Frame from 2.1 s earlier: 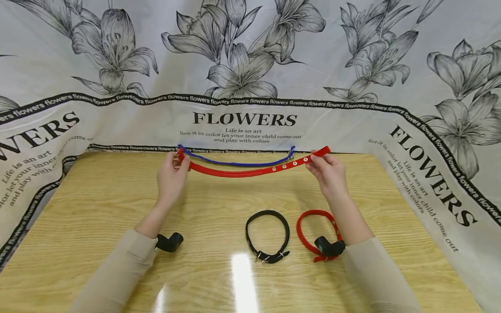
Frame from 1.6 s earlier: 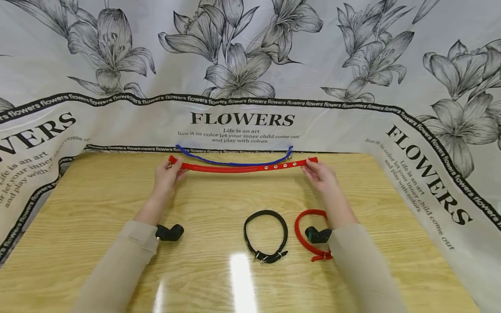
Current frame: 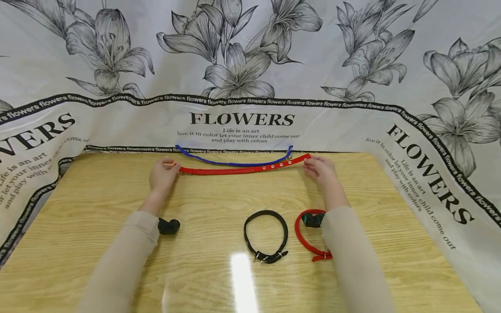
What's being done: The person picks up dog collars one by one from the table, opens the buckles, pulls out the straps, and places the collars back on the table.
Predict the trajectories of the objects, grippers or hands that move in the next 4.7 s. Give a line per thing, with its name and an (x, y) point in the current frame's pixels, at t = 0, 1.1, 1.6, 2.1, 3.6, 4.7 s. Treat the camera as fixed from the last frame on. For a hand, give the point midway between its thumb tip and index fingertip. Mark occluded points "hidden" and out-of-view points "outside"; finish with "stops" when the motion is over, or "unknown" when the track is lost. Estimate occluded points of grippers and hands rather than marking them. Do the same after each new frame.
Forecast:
black dog collar: (265, 237) (265, 237) (265, 237) (265, 237) (265, 232) (257, 226)
left hand: (186, 162) (184, 171) (226, 203) (258, 238) (264, 243) (246, 224)
right hand: (314, 158) (315, 167) (298, 194) (283, 233) (279, 249) (269, 227)

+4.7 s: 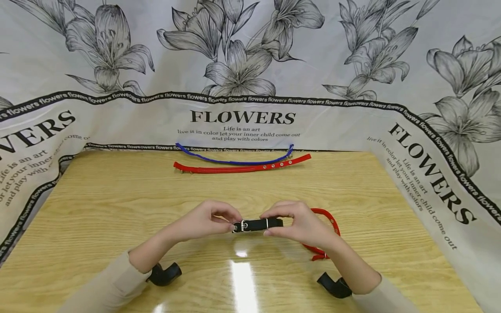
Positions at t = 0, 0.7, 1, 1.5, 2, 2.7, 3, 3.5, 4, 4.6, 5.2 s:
black dog collar: (258, 225) (255, 218) (253, 216) (253, 219) (253, 222) (247, 220) (239, 212) (236, 215) (236, 213) (233, 216) (231, 216)
left hand: (246, 222) (251, 209) (254, 212) (254, 215) (251, 212) (251, 207) (254, 209) (249, 208) (246, 211) (243, 212) (242, 218)
right hand: (270, 226) (260, 213) (256, 212) (256, 214) (258, 213) (262, 210) (266, 204) (266, 199) (269, 198) (273, 199) (275, 201)

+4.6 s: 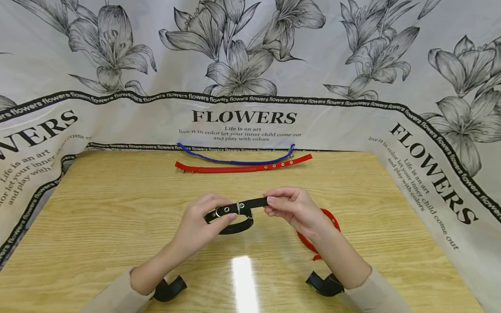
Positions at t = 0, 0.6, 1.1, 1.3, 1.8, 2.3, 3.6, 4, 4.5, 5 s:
black dog collar: (234, 215) (232, 215) (233, 214) (236, 214) (236, 216) (233, 214) (245, 205) (245, 206) (241, 213) (241, 216)
left hand: (244, 212) (243, 217) (243, 217) (247, 215) (249, 214) (246, 210) (231, 203) (232, 204) (240, 204) (245, 206)
right hand: (274, 198) (276, 200) (286, 198) (288, 197) (276, 198) (263, 203) (278, 200) (277, 201) (269, 204) (263, 203)

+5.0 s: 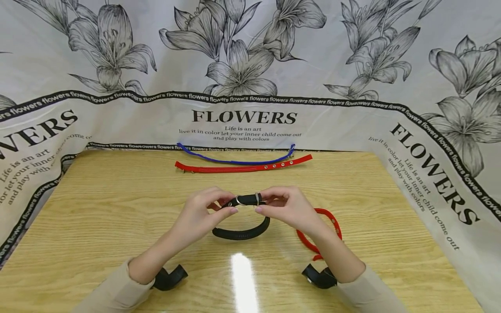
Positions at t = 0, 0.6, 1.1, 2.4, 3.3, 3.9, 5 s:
black dog collar: (241, 217) (244, 213) (248, 213) (248, 180) (243, 177) stops
left hand: (245, 206) (237, 203) (229, 195) (191, 172) (187, 172) (186, 170) (238, 183)
right hand: (264, 203) (273, 199) (283, 190) (327, 162) (314, 166) (316, 164) (337, 190)

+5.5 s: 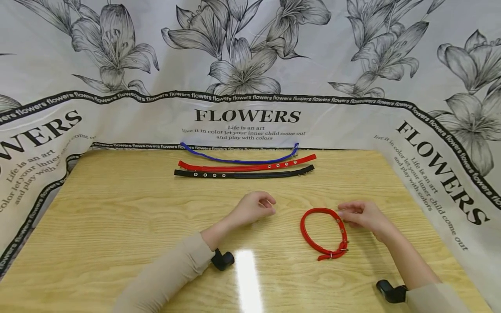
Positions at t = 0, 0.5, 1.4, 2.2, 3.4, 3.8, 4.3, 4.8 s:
red dog collar: (324, 234) (323, 234) (289, 220) (255, 205) (249, 206) (248, 208) (252, 214) (252, 219)
left hand: (283, 207) (298, 219) (279, 206) (257, 218) (251, 214) (253, 213) (252, 215) (257, 219)
right hand: (344, 210) (339, 219) (310, 204) (277, 189) (274, 187) (270, 205) (266, 217) (265, 214)

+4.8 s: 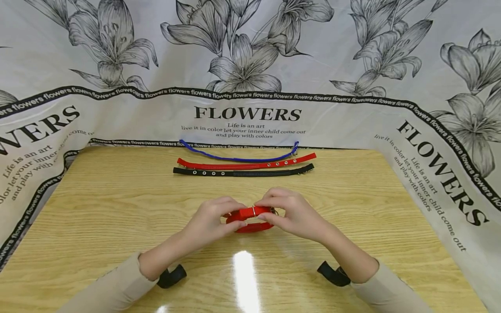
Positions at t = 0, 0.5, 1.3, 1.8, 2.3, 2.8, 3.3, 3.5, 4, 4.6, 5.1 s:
red dog collar: (251, 218) (252, 221) (250, 217) (249, 213) (251, 211) (248, 204) (248, 206) (248, 207) (249, 208) (247, 207) (248, 204)
left hand: (256, 218) (254, 218) (251, 211) (249, 207) (248, 207) (239, 196) (240, 198) (241, 201) (243, 204) (237, 199) (231, 194)
right hand: (264, 213) (265, 212) (268, 199) (271, 191) (276, 184) (276, 201) stops

